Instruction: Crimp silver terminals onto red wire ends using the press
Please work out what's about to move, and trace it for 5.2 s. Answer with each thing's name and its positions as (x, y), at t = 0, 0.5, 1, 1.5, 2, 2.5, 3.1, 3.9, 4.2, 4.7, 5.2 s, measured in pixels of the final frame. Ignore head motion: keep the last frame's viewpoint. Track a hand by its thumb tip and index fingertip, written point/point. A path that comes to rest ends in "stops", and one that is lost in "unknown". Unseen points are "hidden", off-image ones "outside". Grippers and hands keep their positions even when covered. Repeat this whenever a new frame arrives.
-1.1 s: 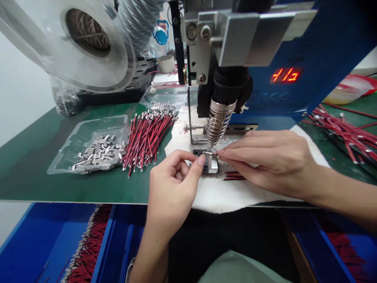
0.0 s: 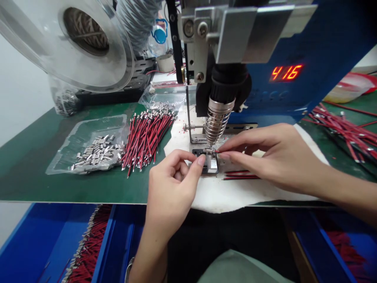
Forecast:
red wire: (224, 152) (226, 154) (226, 153) (226, 154) (227, 154) (232, 155) (245, 185) hidden hidden hidden hidden
silver terminal: (209, 152) (209, 153) (209, 153) (209, 154) (209, 153) (212, 152) (202, 156) hidden hidden hidden hidden
left hand: (203, 158)/(199, 167) (203, 158)/(199, 167) (203, 158)/(198, 167) (202, 158)/(197, 166) (203, 158)/(198, 167) (226, 177)/(229, 180) (240, 184)/(240, 193) (113, 120)/(106, 122) (122, 132)/(106, 142) (118, 131)/(106, 145) (174, 125)/(174, 127)
right hand: (226, 151)/(218, 156) (225, 154)/(219, 160) (225, 154)/(219, 160) (226, 157)/(217, 162) (227, 155)/(218, 160) (227, 157)/(225, 158) (241, 175)/(230, 174) (246, 174)/(237, 178) (245, 176)/(238, 177) (243, 173)/(237, 177) (239, 171)/(232, 177)

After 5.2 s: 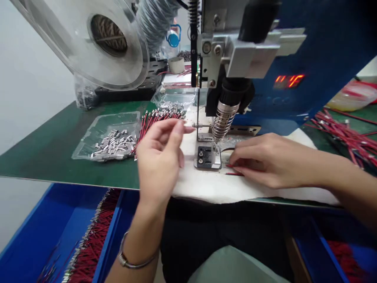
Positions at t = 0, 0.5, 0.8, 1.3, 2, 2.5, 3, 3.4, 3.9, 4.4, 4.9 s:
red wire: (234, 166) (239, 153) (235, 145) (235, 148) (236, 145) (234, 146) stops
silver terminal: hidden (209, 139) (212, 144) (213, 145) stops
left hand: (186, 122)/(185, 124) (209, 137)/(203, 141) (214, 140)/(209, 143) (212, 140)/(208, 143) (212, 141)/(207, 146) stops
right hand: (241, 168)/(233, 172) (235, 156)/(231, 158) (230, 149)/(225, 148) (225, 151)/(223, 152) (225, 149)/(223, 152) (226, 149)/(223, 150) (225, 149)/(223, 151) (224, 150)/(223, 152) (223, 149)/(223, 152) (222, 148)/(222, 151) (221, 147)/(221, 150)

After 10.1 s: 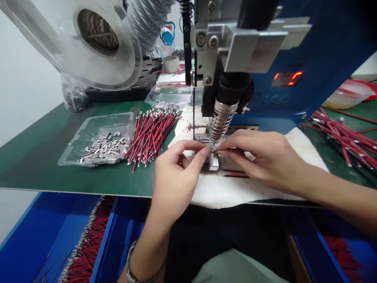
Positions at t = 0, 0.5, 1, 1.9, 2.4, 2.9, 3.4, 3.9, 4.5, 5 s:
left hand: (209, 149)/(205, 152) (208, 153)/(200, 161) (207, 153)/(200, 161) (195, 144)/(198, 163) (198, 148)/(197, 167) (199, 148)/(195, 169) (198, 148)/(195, 169) (198, 149)/(195, 170) (189, 141)/(198, 160) (186, 142)/(196, 153)
right hand: (224, 152)/(218, 153) (225, 153)/(220, 153) (224, 152)/(220, 153) (224, 152)/(219, 153) (225, 152)/(220, 154) (225, 153)/(219, 153) (223, 153)/(219, 153) (224, 153)/(220, 153) (229, 154)/(223, 157) (231, 156)/(226, 160)

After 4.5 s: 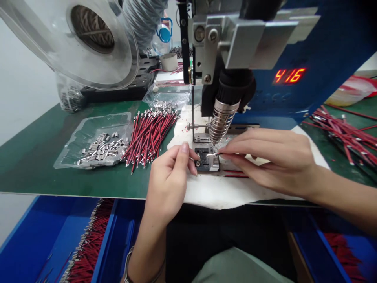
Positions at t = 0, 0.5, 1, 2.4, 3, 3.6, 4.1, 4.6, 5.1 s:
silver terminal: (211, 155) (211, 158) (212, 161) stops
left hand: (189, 142)/(198, 161) (185, 143)/(195, 154) (185, 143)/(194, 153) (194, 147)/(196, 161) stops
right hand: (229, 155)/(224, 158) (231, 157)/(226, 162) (233, 159)/(226, 164) (232, 159)/(228, 159) (231, 159)/(227, 159) (231, 159)/(229, 160) (232, 160)/(228, 164) stops

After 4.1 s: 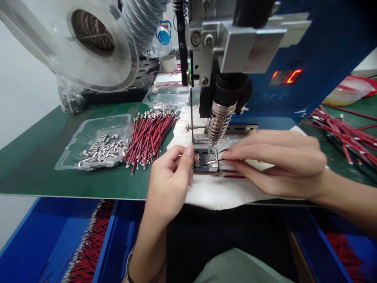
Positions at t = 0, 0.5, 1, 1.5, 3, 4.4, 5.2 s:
red wire: (232, 160) (232, 160) (232, 160) (232, 160) (248, 161) (137, 141) (152, 134)
silver terminal: (213, 162) (213, 162) (213, 163) (213, 163) (226, 155) hidden hidden
left hand: (193, 147)/(196, 164) (193, 147)/(196, 165) (194, 148)/(196, 164) (194, 148)/(196, 165) (248, 176)/(255, 179) (144, 136)/(136, 148) (154, 125)/(144, 135)
right hand: (230, 160)/(227, 164) (230, 159)/(227, 163) (231, 159)/(226, 164) (231, 159)/(227, 164) (238, 161)/(243, 164) (240, 176)/(241, 177) (236, 170)/(236, 177)

